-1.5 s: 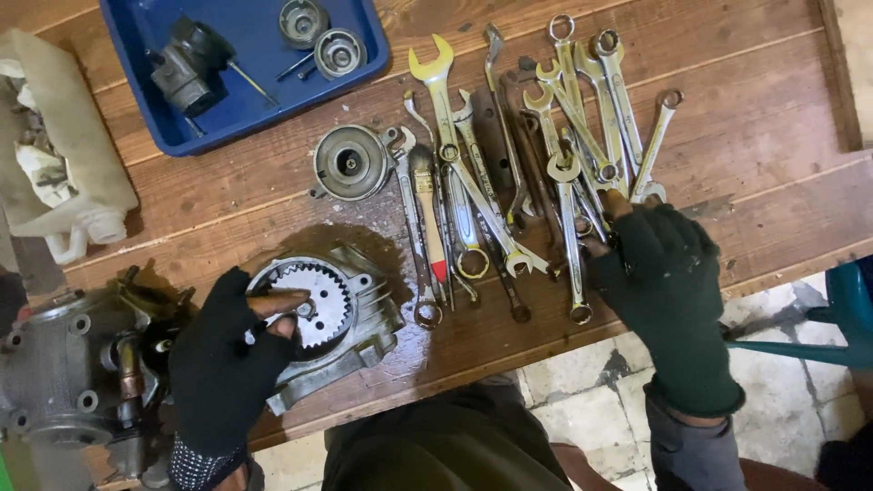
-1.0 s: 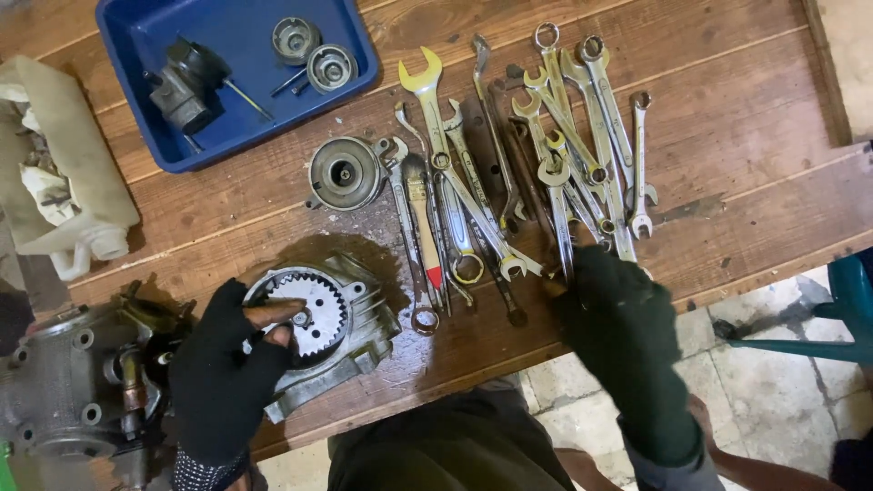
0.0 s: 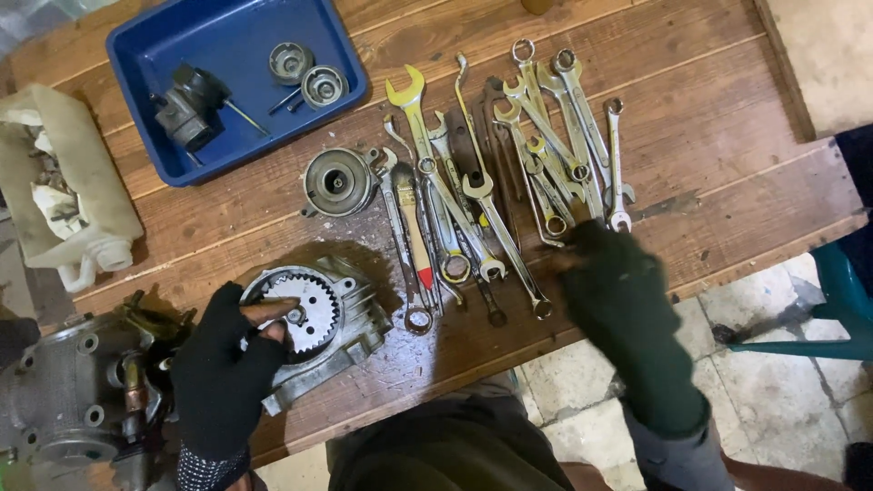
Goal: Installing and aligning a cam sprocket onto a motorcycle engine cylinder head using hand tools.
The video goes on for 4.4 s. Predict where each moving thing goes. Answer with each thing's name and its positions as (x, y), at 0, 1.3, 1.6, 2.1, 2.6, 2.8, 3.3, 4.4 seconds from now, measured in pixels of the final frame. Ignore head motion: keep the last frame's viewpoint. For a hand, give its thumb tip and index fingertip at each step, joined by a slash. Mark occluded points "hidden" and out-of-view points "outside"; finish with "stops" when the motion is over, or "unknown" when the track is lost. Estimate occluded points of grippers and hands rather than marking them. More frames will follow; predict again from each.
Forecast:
medium combination wrench: (509, 245) (509, 245) (509, 245) (507, 235) (524, 201) (525, 192) stops
small combination wrench: (460, 220) (460, 220) (460, 220) (460, 220) (460, 220) (460, 220) (457, 219) (543, 176)
right hand: (560, 261)/(559, 232) (598, 227)/(605, 180) (591, 238)/(594, 213) (531, 288)/(526, 249) (534, 255)/(545, 218) (537, 238)/(551, 202) (472, 277)/(488, 241) (581, 229)/(611, 178)

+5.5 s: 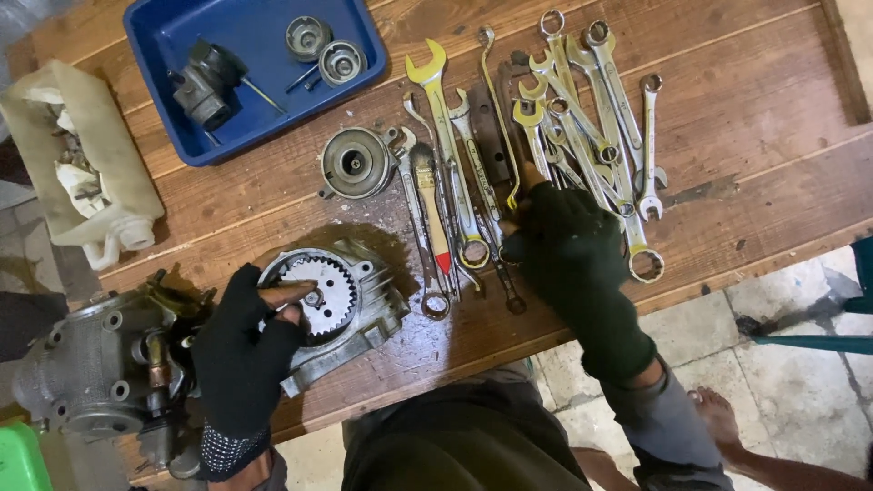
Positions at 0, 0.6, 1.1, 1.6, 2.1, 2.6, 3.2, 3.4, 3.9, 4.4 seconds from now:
wooden brush with red tip: (432, 209) (432, 209) (432, 209) (432, 209) (432, 209) (432, 209) (432, 209) (426, 204) (454, 195) (502, 150)
long offset ring wrench: (502, 121) (520, 115) (511, 115) stops
right hand: (512, 209)/(525, 185) (582, 191)/(601, 138) (539, 183)/(540, 170) (500, 177)/(506, 167) (484, 191)/(478, 156) (477, 191)/(487, 149) (438, 238)/(448, 185) (415, 253)/(425, 191) (470, 239)/(469, 209) (544, 176)/(538, 145)

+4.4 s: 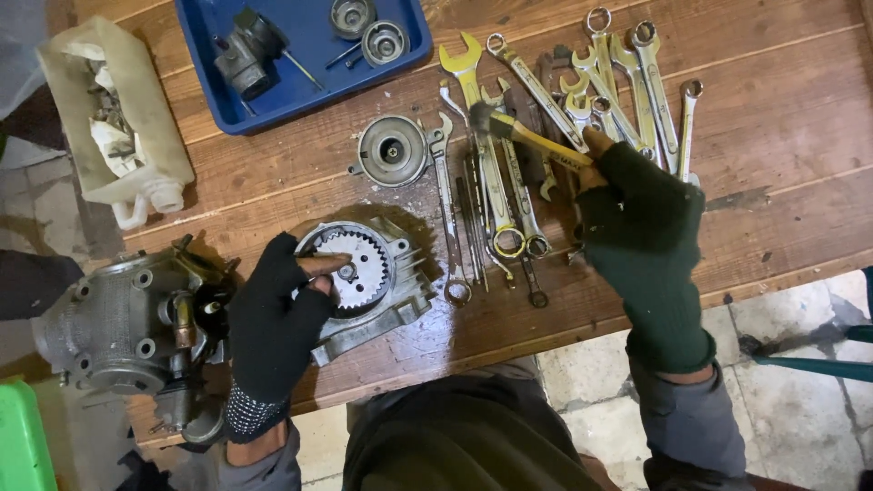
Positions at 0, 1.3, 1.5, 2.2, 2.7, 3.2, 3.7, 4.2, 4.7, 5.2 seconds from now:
grey metal cylinder head: (359, 284) (358, 286) (358, 286) (356, 286) (353, 292) (344, 339) (343, 338) (332, 349) (311, 288) (313, 259)
toothed cam sprocket: (346, 270) (347, 271) (347, 270) (345, 271) (342, 279) (338, 339) (341, 341) (330, 342) (295, 269) (279, 214)
wooden brush with red tip: (543, 143) (528, 162) (516, 162) (482, 163) stops
slim offset ring wrench: (473, 180) (473, 180) (473, 180) (465, 181) (432, 190) stops
left hand: (321, 277)/(342, 255) (320, 280)/(342, 258) (322, 278)/(343, 256) (321, 278)/(341, 258) (319, 288)/(330, 247) (311, 364)/(263, 303) (328, 434)/(260, 331) (339, 440)/(283, 334) (296, 327)/(306, 283) (250, 241)/(256, 216)
right hand: (591, 169)/(589, 138) (530, 177)/(536, 167) (513, 169)/(506, 160) (477, 174)/(461, 158) (418, 323)/(417, 208) (357, 406)/(362, 267) (377, 400)/(378, 290) (340, 412)/(332, 333) (325, 315)/(300, 252) (291, 226)/(297, 211)

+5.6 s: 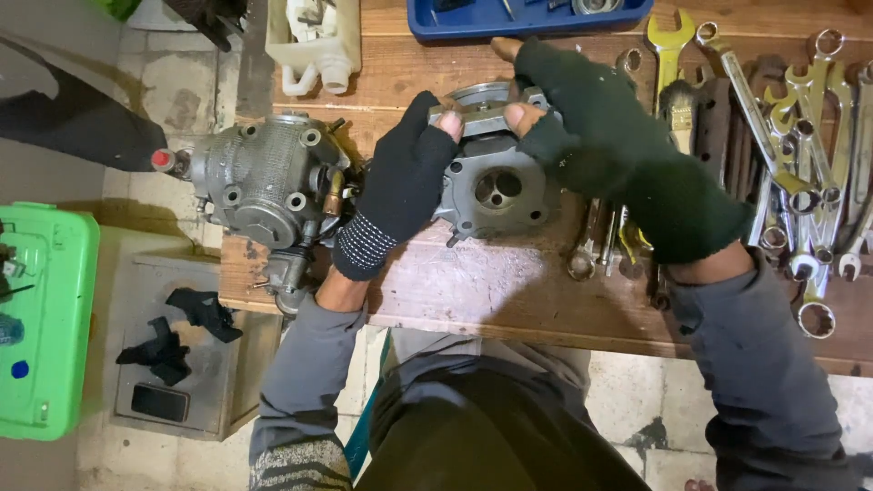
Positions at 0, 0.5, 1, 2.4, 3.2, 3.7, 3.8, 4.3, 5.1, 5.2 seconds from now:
left hand: (450, 118)/(433, 93) (451, 120)/(444, 114) (450, 124)/(432, 97) (452, 124)/(440, 100) (453, 124)/(444, 121) (452, 122)/(447, 128) (452, 122)/(441, 122) (451, 125)/(439, 97) (453, 128)/(448, 126) (454, 129)/(442, 148)
right hand: (516, 109)/(495, 39) (516, 113)/(491, 43) (515, 114)/(490, 42) (510, 118)/(499, 34) (510, 122)/(500, 38) (505, 121)/(495, 41) (504, 119)/(493, 42) (504, 124)/(491, 49) (507, 123)/(492, 51) (506, 123)/(493, 67)

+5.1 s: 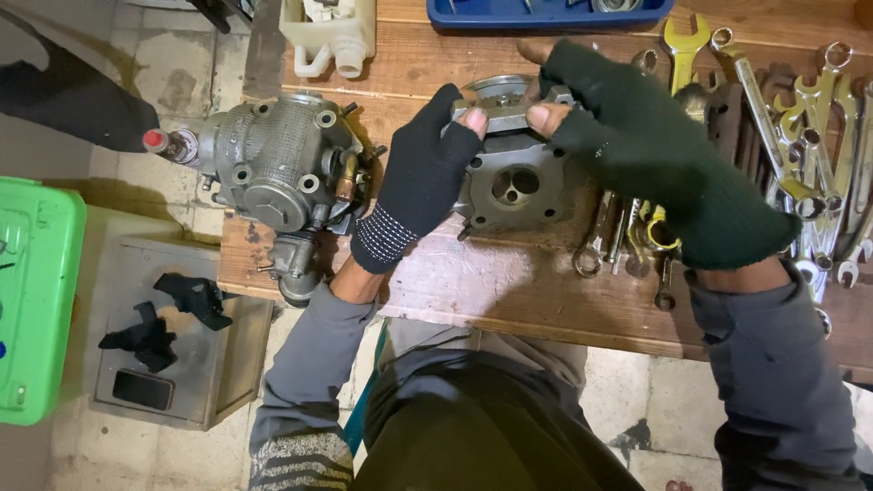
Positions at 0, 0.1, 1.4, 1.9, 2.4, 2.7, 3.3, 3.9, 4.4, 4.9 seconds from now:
toothed cam sprocket: (505, 100) (504, 99) (508, 112) (513, 115) (515, 120) (514, 123) (511, 122) (510, 124) (515, 141) (510, 142)
left hand: (477, 114)/(468, 114) (479, 115)/(462, 135) (479, 133)/(481, 111) (479, 145)/(479, 119) (481, 150)/(483, 127) (483, 151)/(482, 129) (481, 150)/(482, 124) (484, 159)/(484, 140) (480, 189)/(483, 141) (477, 136)/(489, 85)
right hand: (536, 110)/(522, 38) (535, 110)/(521, 54) (543, 131)/(534, 56) (544, 144)/(542, 73) (545, 147)/(546, 72) (542, 151)/(536, 90) (546, 145)/(522, 91) (544, 157)/(534, 86) (581, 137)/(590, 53) (536, 146)/(544, 59)

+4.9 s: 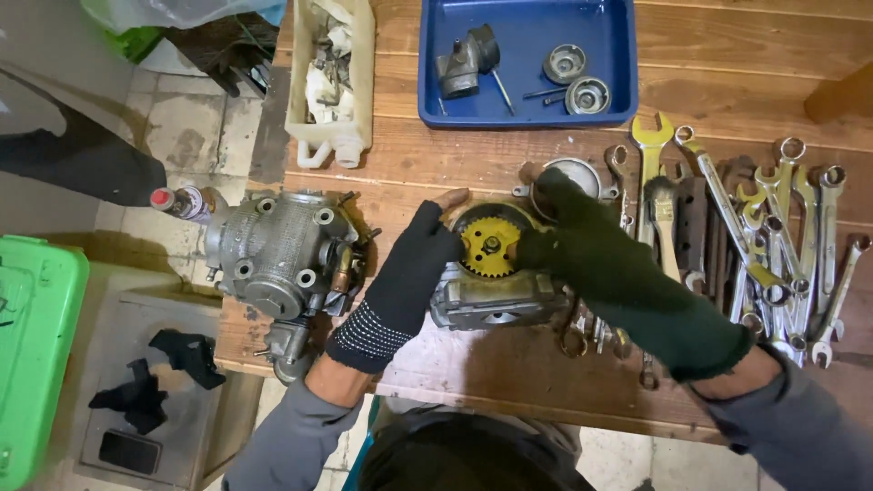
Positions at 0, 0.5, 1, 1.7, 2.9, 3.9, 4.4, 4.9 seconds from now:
grey metal cylinder head: (496, 267) (514, 293) (522, 310) (531, 331) (528, 338) (488, 301) stops
toothed cam sprocket: (491, 247) (511, 282) (517, 298) (527, 333) (522, 326) (487, 273) stops
left hand: (460, 245)/(472, 192) (485, 298)/(493, 233) (488, 318)/(503, 241) (488, 348)/(508, 282) (488, 336)/(503, 269) (457, 264)/(452, 265) (469, 266)/(455, 275) (445, 251)/(457, 208)
right hand: (514, 256)/(521, 171) (526, 290)/(563, 197) (530, 333)/(541, 225) (524, 367)/(529, 284) (568, 335)/(586, 235) (533, 333)/(531, 320) (511, 294)/(525, 304) (498, 279)/(515, 273)

